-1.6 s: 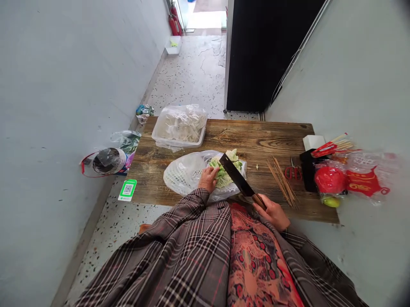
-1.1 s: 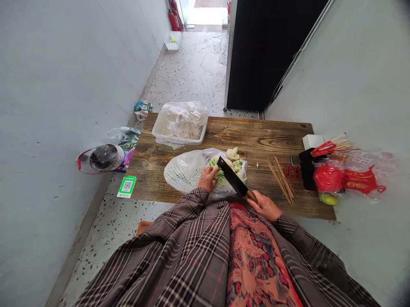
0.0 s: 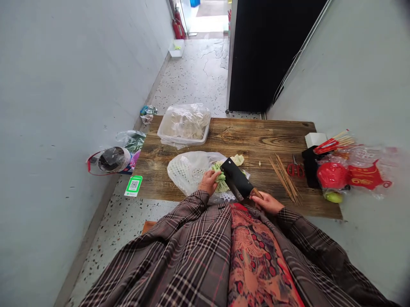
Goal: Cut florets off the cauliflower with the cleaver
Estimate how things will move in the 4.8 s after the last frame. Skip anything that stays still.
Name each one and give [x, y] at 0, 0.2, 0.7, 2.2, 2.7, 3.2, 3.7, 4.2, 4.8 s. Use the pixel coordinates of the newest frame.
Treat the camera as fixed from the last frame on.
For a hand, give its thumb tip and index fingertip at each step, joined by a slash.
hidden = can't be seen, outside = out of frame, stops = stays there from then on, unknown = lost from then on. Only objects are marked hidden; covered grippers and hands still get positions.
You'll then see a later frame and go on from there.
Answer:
cleaver with dark blade and wooden handle: [240, 180] [237, 179] [234, 183] hidden [234, 180] [233, 174] [232, 184] [235, 179] [240, 171]
cauliflower head with green stem: [222, 176] [222, 178] [219, 178] [220, 171] [216, 172] [217, 174] [218, 172] [217, 174] [212, 169]
left hand: [215, 183]/[221, 173] [215, 183]/[219, 173] [214, 184]/[218, 174] [217, 178]/[211, 168] [214, 176]/[209, 168] [212, 177]/[208, 171] [214, 182]/[215, 171] [209, 184]/[216, 178] [212, 178]/[207, 173]

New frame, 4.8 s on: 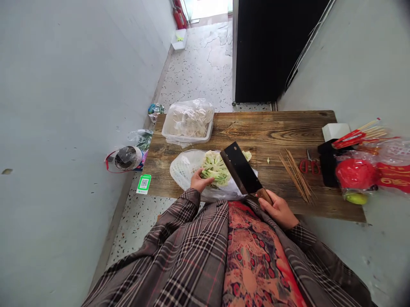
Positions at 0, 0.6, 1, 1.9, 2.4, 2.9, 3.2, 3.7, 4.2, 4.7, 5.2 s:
cleaver with dark blade and wooden handle: [244, 171] [241, 187] [239, 189] [240, 188] [231, 189] [232, 181] [242, 167] [266, 166] [243, 145] [234, 144] [228, 144]
cauliflower head with green stem: [216, 169] [218, 172] [217, 172] [216, 172] [216, 174] [198, 179] [200, 180] [210, 179] [219, 171] [219, 177] [219, 179]
left hand: [216, 178]/[210, 173] [217, 188]/[215, 184] [217, 190]/[215, 186] [216, 191]/[218, 192] [214, 193]/[213, 192] [196, 184]/[189, 184] [192, 182]/[189, 182] [202, 176]/[198, 177] [204, 172]/[207, 169] [208, 181]/[216, 180] [211, 180]/[220, 180]
right hand: [259, 199]/[257, 197] [259, 212]/[256, 206] [256, 212]/[255, 208] [257, 206]/[257, 207] [249, 205]/[247, 200] [249, 198]/[249, 197] [255, 191]/[254, 191] [271, 190]/[271, 192] [239, 177]/[244, 172] [228, 178]/[234, 172] [228, 179]/[230, 173]

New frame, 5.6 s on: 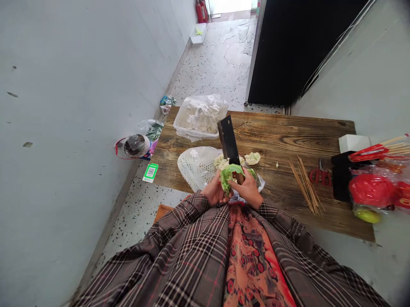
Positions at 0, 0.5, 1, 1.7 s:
cleaver with dark blade and wooden handle: [230, 147] [239, 145] [248, 152] [218, 180]
cauliflower head with green stem: [231, 175] [234, 171] [229, 170] [226, 168]
left hand: [223, 171]/[236, 187] [232, 178]/[228, 171] [220, 174]/[217, 174] [220, 179]/[217, 181]
right hand: [229, 181]/[234, 172] [230, 176]/[238, 170] [249, 184]/[250, 180] [236, 195]/[238, 194]

